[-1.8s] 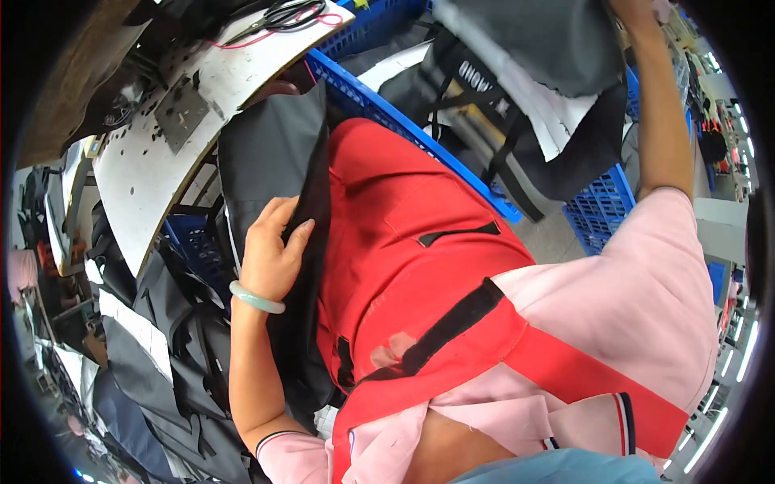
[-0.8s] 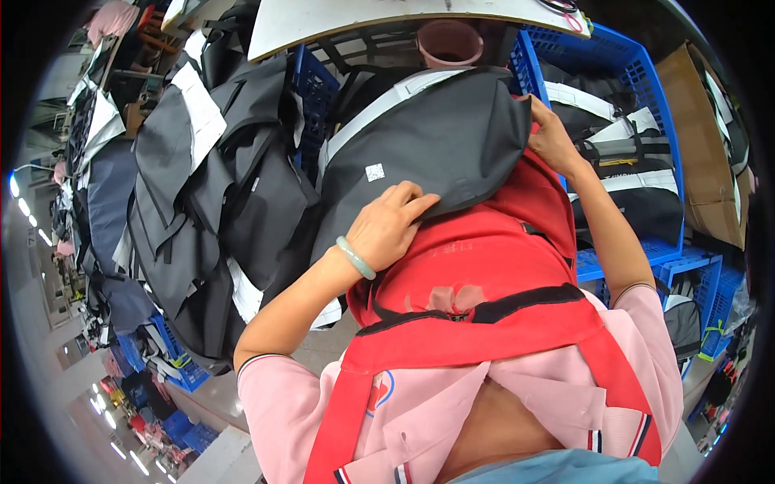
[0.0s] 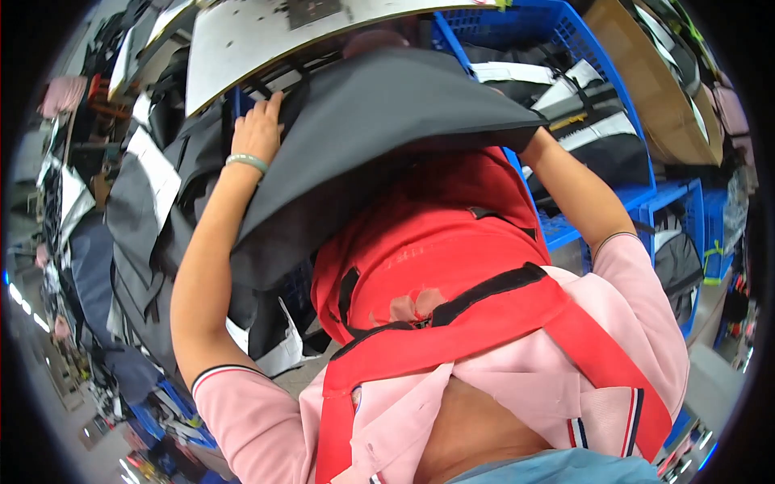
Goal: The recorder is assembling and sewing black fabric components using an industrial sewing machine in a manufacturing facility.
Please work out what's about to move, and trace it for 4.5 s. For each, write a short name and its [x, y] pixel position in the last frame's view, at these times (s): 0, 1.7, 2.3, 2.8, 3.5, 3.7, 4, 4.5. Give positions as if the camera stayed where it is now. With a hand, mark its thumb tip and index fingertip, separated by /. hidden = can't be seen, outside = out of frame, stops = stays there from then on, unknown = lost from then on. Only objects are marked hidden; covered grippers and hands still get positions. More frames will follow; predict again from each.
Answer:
black fabric bag piece with white lining and small label: [375, 127] [282, 115] [284, 117] [352, 144] [364, 145] [371, 127] [366, 82] [361, 57]
left hand: [272, 121]/[273, 96] outside [294, 5]/[292, 4] [244, 215]/[229, 215] [310, 120]/[315, 125] [314, 72]/[313, 76] [295, 32]/[304, 34] outside
right hand: [468, 97]/[451, 91] [282, 16]/[277, 23] [305, 15]/[302, 25] [496, 47]/[486, 47] [352, 69]/[371, 74] [314, 58]/[331, 52] [319, 22]/[328, 23] outside

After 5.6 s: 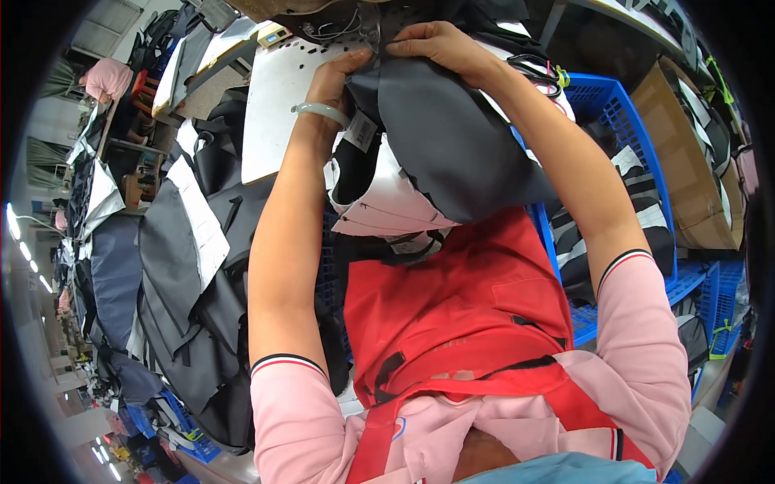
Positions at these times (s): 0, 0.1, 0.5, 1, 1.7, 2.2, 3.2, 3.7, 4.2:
black fabric bag piece with white lining and small label: [430, 145] [429, 147] [459, 254] [678, 335] [613, 246] stops
black fabric bag piece with white lining and small label: [179, 242] [179, 242] [179, 242] [179, 242] [179, 242] [179, 242] [293, 320] [306, 245] [317, 213]
left hand: [366, 52]/[375, 49] [361, 52]/[371, 50] [413, 158]/[424, 145] [432, 238]/[436, 234] [446, 257]/[449, 258] [197, 303]/[186, 298] [273, 307]/[274, 278] [351, 129]/[347, 107] [348, 67]/[340, 62]
right hand: [389, 50]/[387, 53] [390, 47]/[386, 50] [423, 144]/[409, 161] [710, 352]/[702, 342] [553, 216]/[548, 221] [509, 203]/[508, 200] [314, 288]/[299, 269] [367, 179]/[354, 167] [375, 111]/[368, 104]

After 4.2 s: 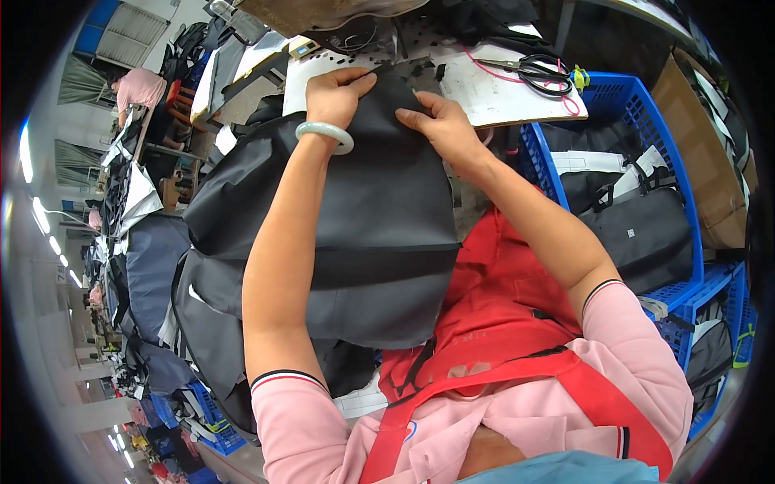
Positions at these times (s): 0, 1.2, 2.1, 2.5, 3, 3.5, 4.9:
black fabric bag piece with white lining and small label: [351, 212] [325, 243] [339, 183] [344, 180] [331, 222] [310, 235] [434, 265]
left hand: [373, 75]/[367, 71] [426, 252]/[431, 246] [365, 75]/[361, 73] [370, 68]/[366, 67] [301, 211]/[281, 210] [331, 311]/[313, 307] [438, 221]/[427, 221]
right hand: [399, 113]/[393, 108] [406, 183]/[409, 176] [412, 161]/[412, 167] [417, 155]/[417, 161] [508, 179]/[504, 178] [388, 288]/[379, 277] [471, 218]/[465, 209]

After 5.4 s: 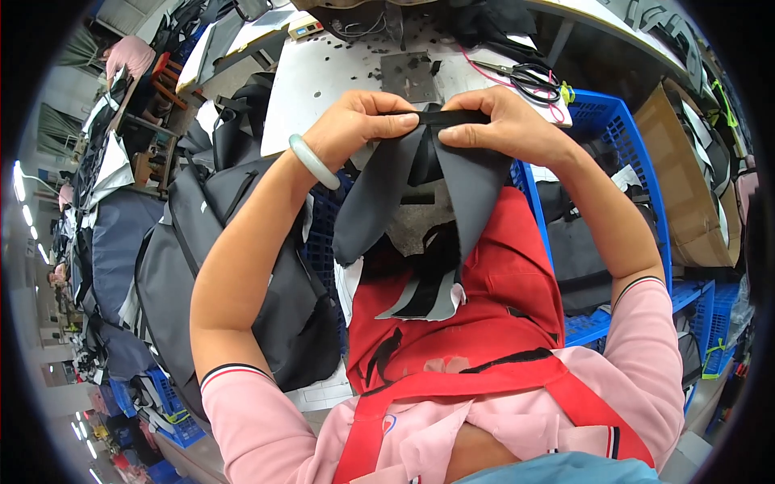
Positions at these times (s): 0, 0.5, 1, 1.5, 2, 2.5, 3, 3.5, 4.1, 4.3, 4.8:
black fabric bag piece with white lining and small label: [424, 194] [412, 127] [409, 116] [409, 123] [491, 215] [667, 279] [591, 153] [558, 182] stops
black fabric bag piece with grey panel and black trim: [206, 266] [206, 266] [206, 266] [206, 266] [206, 266] [206, 266] [206, 266] [206, 266] [206, 266] [206, 266] [189, 289]
left hand: [412, 124]/[419, 126] [394, 67]/[401, 70] [385, 54]/[393, 55] [392, 49]/[398, 48] [446, 147]/[440, 160] [402, 202]/[410, 199] [444, 269]/[447, 268] [453, 252]/[457, 253] [310, 306]/[313, 300] [225, 324]/[224, 310] [242, 275]/[244, 266]
right hand: [445, 138]/[441, 132] [418, 72]/[418, 69] [408, 59]/[405, 58] [413, 49]/[411, 50] [442, 140]/[430, 168] [714, 217]/[701, 228] [591, 193]/[592, 176] [521, 178]/[517, 176] [494, 182]/[491, 178] [491, 183]/[488, 180] [492, 190]/[488, 187]

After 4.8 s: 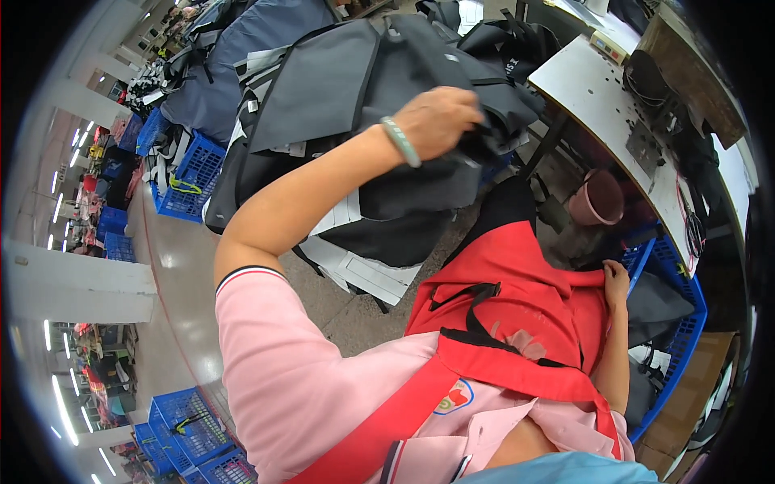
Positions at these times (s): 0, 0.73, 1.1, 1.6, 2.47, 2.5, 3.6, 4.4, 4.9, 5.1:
black fabric bag piece with grey panel and black trim: [387, 85] [446, 122] [450, 124] [520, 130] [558, 137] [564, 130] [585, 149] [578, 148] [558, 132] [543, 159]
left hand: [466, 124]/[474, 121] [586, 181]/[587, 177] [229, 202]/[273, 188] outside [630, 214]/[652, 204] [632, 252]/[661, 241] [654, 135]/[651, 134] [654, 126]/[651, 123] [590, 261]/[566, 259] [539, 302]/[503, 286]
right hand: [608, 266]/[606, 262] [589, 191]/[590, 181] [600, 187]/[602, 174] [673, 221]/[671, 210] [638, 247]/[632, 238] [639, 248]/[631, 241] [666, 143]/[659, 147] [670, 147]/[667, 143] [609, 227]/[609, 217] [558, 157]/[556, 144]

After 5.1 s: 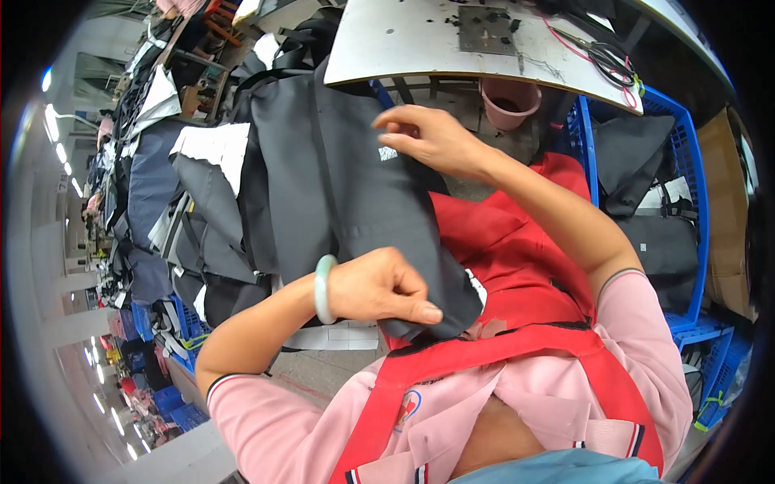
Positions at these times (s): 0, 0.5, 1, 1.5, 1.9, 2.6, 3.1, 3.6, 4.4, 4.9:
black fabric bag piece with grey panel and black trim: [339, 194] [286, 224] [347, 237] [370, 237] [425, 228] [435, 144] [431, 143] [432, 135] [499, 254] [548, 264]
left hand: [437, 317]/[395, 323] [312, 360]/[309, 360] [434, 172]/[438, 136] [403, 128]/[422, 110] [482, 124]/[484, 122] [479, 8]/[481, 13] [472, 0]/[470, 5] outside [463, 162]/[448, 156] [469, 290]/[458, 279]
right hand: [388, 140]/[380, 127] [312, 200]/[326, 190] [445, 269]/[452, 262] [463, 138]/[456, 119] [521, 132]/[523, 139] [503, 15]/[498, 18] [493, 6]/[488, 8] [499, 0]/outside [705, 194]/[702, 189] unknown

